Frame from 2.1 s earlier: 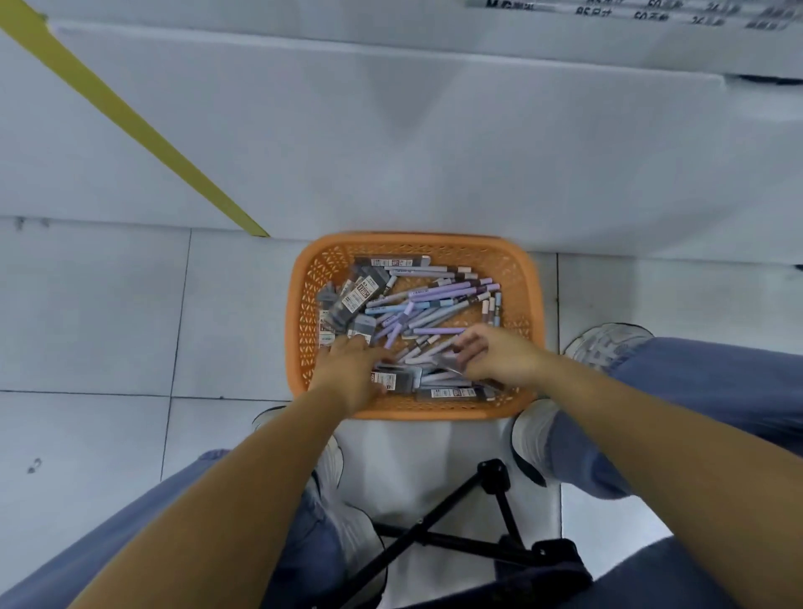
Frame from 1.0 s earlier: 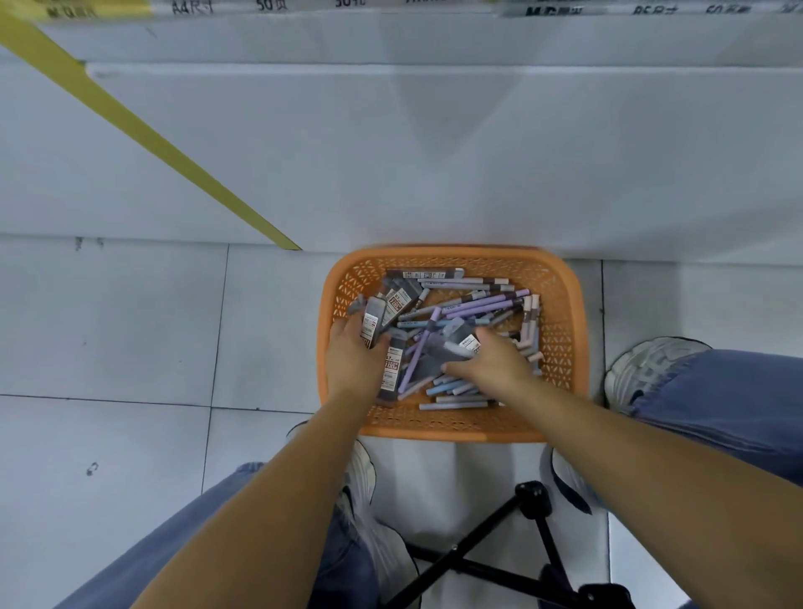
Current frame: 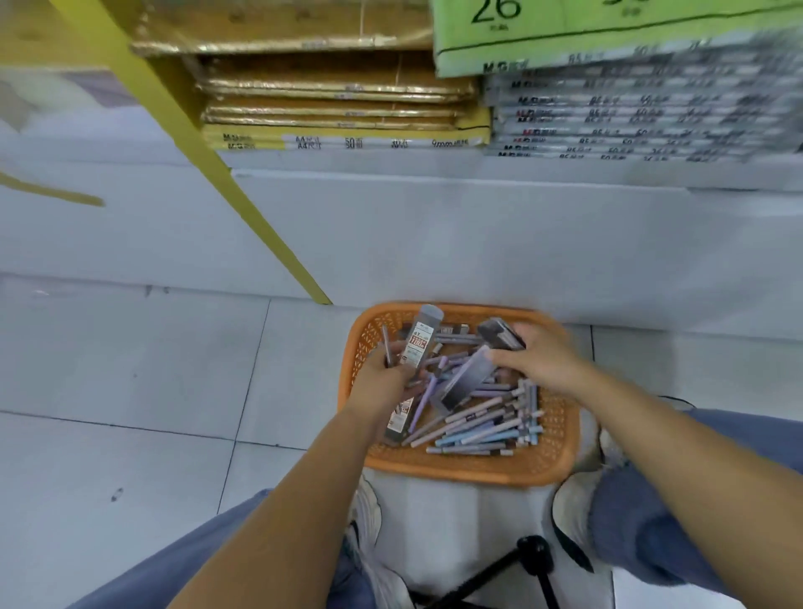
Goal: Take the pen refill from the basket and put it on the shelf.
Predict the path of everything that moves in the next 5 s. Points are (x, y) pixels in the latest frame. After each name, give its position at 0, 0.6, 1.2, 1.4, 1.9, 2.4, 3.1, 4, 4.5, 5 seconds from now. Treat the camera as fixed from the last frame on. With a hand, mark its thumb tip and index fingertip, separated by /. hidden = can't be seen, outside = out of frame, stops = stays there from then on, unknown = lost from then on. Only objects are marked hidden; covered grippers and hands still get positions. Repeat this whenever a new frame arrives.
pencil lead refill case: (501, 337) (607, 181) hidden hidden hidden hidden hidden hidden hidden hidden
left hand: (411, 370)/(415, 353) (503, 252)/(494, 236) outside outside unknown
right hand: (485, 354)/(493, 352) (524, 152)/(504, 155) unknown

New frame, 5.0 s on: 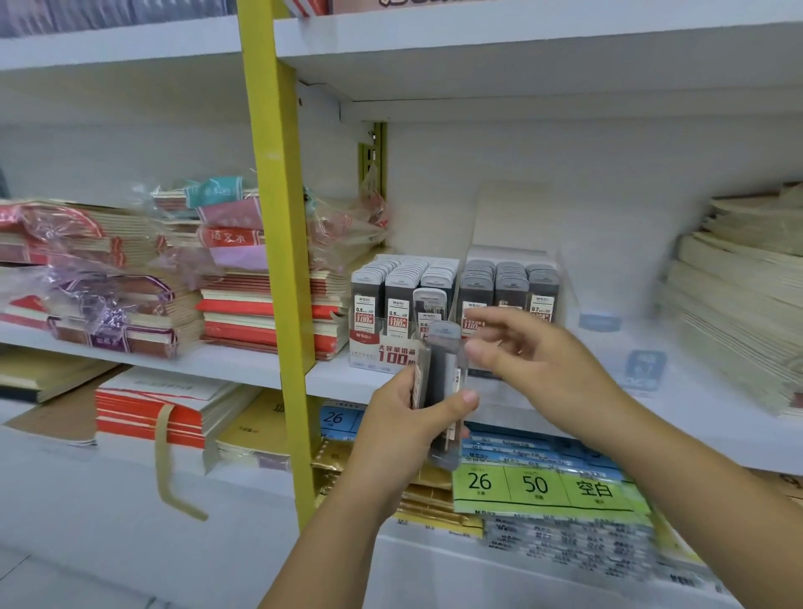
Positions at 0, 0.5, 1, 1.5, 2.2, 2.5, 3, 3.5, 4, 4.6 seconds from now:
pencil lead refill case: (444, 392) (495, 388) (489, 422) (550, 268) (532, 290) (525, 299) (513, 313) stops
pencil lead refill case: hidden hidden hidden hidden (444, 385) (483, 375) (489, 384) (564, 283) (542, 312) (544, 306)
pencil lead refill case: hidden hidden hidden hidden hidden (425, 415) (432, 394) (443, 375) (446, 374) (487, 388)
left hand: (475, 382)/(461, 363) (466, 397)/(466, 396) (457, 393)/(450, 383) (443, 364)/(440, 390) (457, 384)/(461, 370) (464, 392)/(479, 387) (484, 416)/(476, 396) (481, 373)/(471, 372) (481, 373)/(473, 376) (515, 411)/(498, 386)
right hand: (464, 344)/(456, 317) (524, 346)/(508, 313) (505, 430)/(504, 413) (555, 258)/(578, 212) (492, 310)/(478, 287) (506, 337)/(496, 314) (515, 363)/(508, 339) (579, 254)/(581, 232) (540, 274)/(539, 270) (503, 356)/(494, 343)

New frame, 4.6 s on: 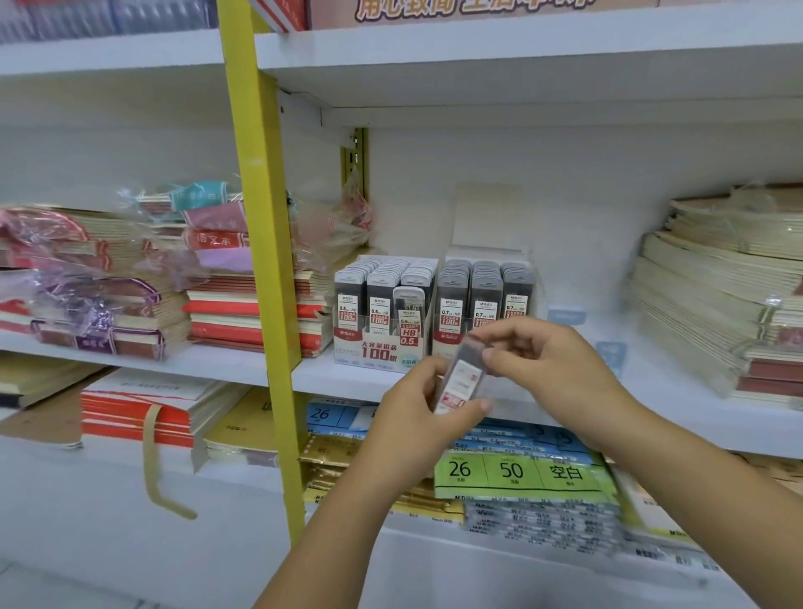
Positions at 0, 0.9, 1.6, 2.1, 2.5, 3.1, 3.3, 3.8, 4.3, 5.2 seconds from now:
pencil lead refill case: (462, 379) (456, 371) (409, 314) (404, 317) (411, 315) stops
left hand: (487, 399)/(472, 377) (415, 349)/(415, 341) (377, 361)/(345, 304) (376, 359)/(340, 304) (377, 360)/(340, 303) outside/(362, 563) outside outside outside outside
right hand: (475, 349)/(467, 336) (450, 375)/(428, 308) (410, 284)/(412, 276) (402, 284)/(392, 272) (415, 282)/(415, 267) (461, 483)/(445, 471) outside outside outside outside

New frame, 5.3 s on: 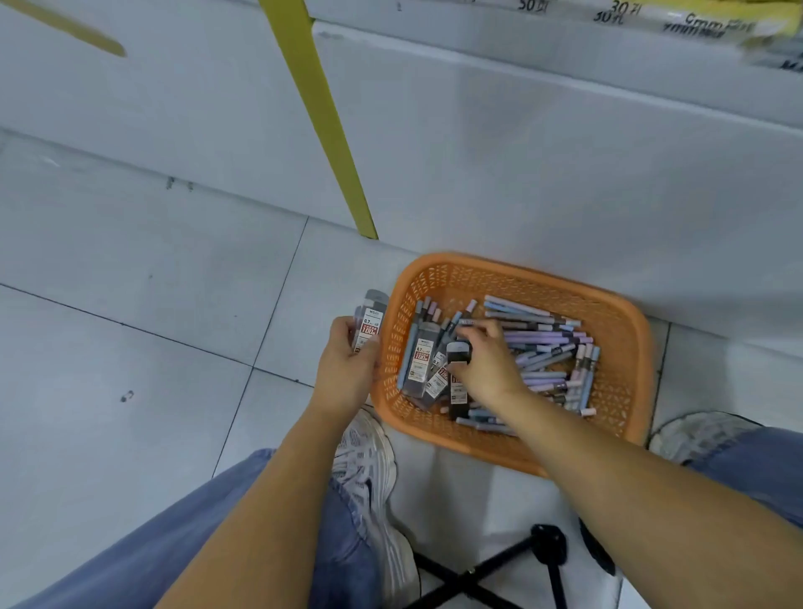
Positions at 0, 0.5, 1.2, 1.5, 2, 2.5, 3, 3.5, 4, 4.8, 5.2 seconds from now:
pencil lead refill case: (459, 377) (431, 370) (550, 352) (799, 316) hidden hidden hidden hidden hidden hidden hidden
pencil lead refill case: (422, 359) (422, 359) (519, 312) (778, 194) hidden hidden hidden hidden hidden hidden hidden
left hand: (372, 332)/(371, 327) (369, 330)/(366, 325) (451, 324)/(448, 319) (801, 324)/(758, 314) unknown
right hand: (448, 366)/(456, 333) (417, 349)/(434, 325) (511, 298)/(517, 280) (785, 174)/outside unknown

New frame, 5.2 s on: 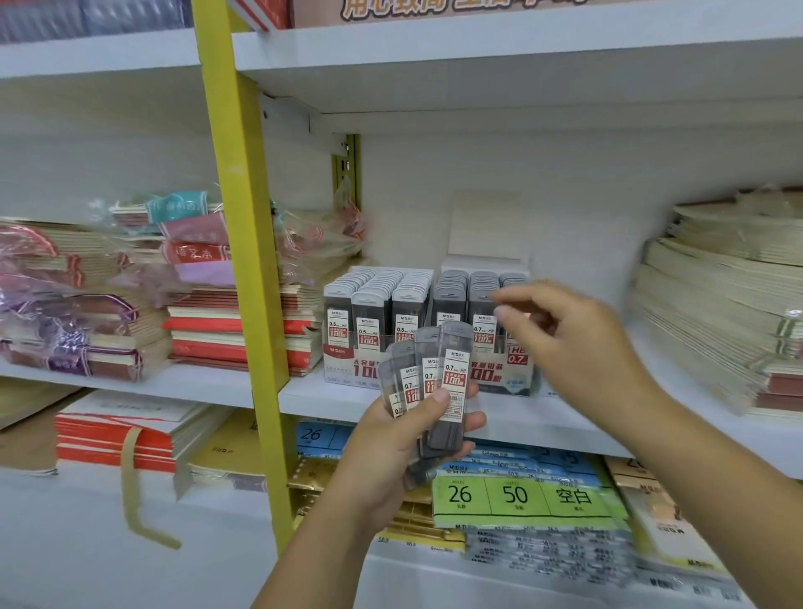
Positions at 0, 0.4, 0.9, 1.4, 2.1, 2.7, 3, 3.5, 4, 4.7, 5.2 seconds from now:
pencil lead refill case: (452, 383) (524, 291) (516, 328) (521, 313) hidden hidden hidden hidden hidden hidden hidden
pencil lead refill case: (429, 374) (438, 391) (442, 394) (453, 398) (525, 317) (523, 306) (523, 306) hidden hidden hidden hidden
pencil lead refill case: (409, 383) (412, 386) (419, 389) (427, 393) (436, 388) (462, 395) (545, 268) (531, 304) (520, 326) (521, 332) (521, 332)
pencil lead refill case: (391, 394) (394, 398) (400, 398) (407, 401) (415, 388) (426, 404) (431, 410) (429, 390) (443, 382) (494, 309) (483, 329)
left hand: (451, 389)/(459, 373) (450, 389)/(465, 388) (453, 388)/(462, 385) (471, 395)/(476, 383) (454, 388)/(464, 390) (468, 389)/(477, 371) (465, 399)/(461, 371) (441, 379)/(452, 390) (449, 386)/(460, 381) (483, 412)/(472, 353) (481, 415)/(476, 356)
right hand: (498, 308)/(486, 287) (548, 265)/(559, 240) (513, 305)/(515, 285) (454, 369)/(446, 342) (530, 294)/(526, 268) (457, 355)/(441, 326) (569, 243)/(579, 214) (539, 273)/(529, 248) (522, 300)/(515, 277) (500, 275)/(504, 260) (491, 310)/(486, 286)

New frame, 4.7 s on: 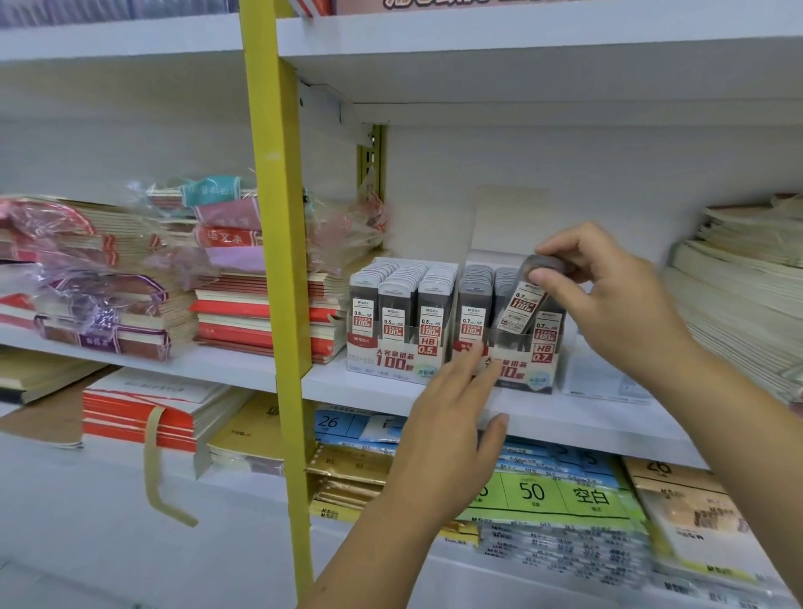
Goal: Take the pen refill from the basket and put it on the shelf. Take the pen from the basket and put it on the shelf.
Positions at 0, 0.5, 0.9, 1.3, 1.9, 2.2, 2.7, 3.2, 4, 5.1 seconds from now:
pencil lead refill case: (523, 304) (509, 324) stops
bunch of blue and pastel pens: hidden hidden outside outside outside outside outside outside (475, 481) (481, 495)
bunch of purple and pastel pens: hidden hidden hidden outside outside outside outside outside (562, 504) (610, 490)
left hand: (506, 407)/(497, 347) (504, 410)/(501, 351) (446, 595)/(457, 552) outside outside outside outside outside (530, 493)/(511, 486) (532, 517)/(521, 516)
right hand: (532, 271)/(537, 255) (518, 305)/(513, 281) (531, 531)/(517, 522) outside outside outside outside outside (536, 519)/(528, 518) (591, 458)/(554, 461)

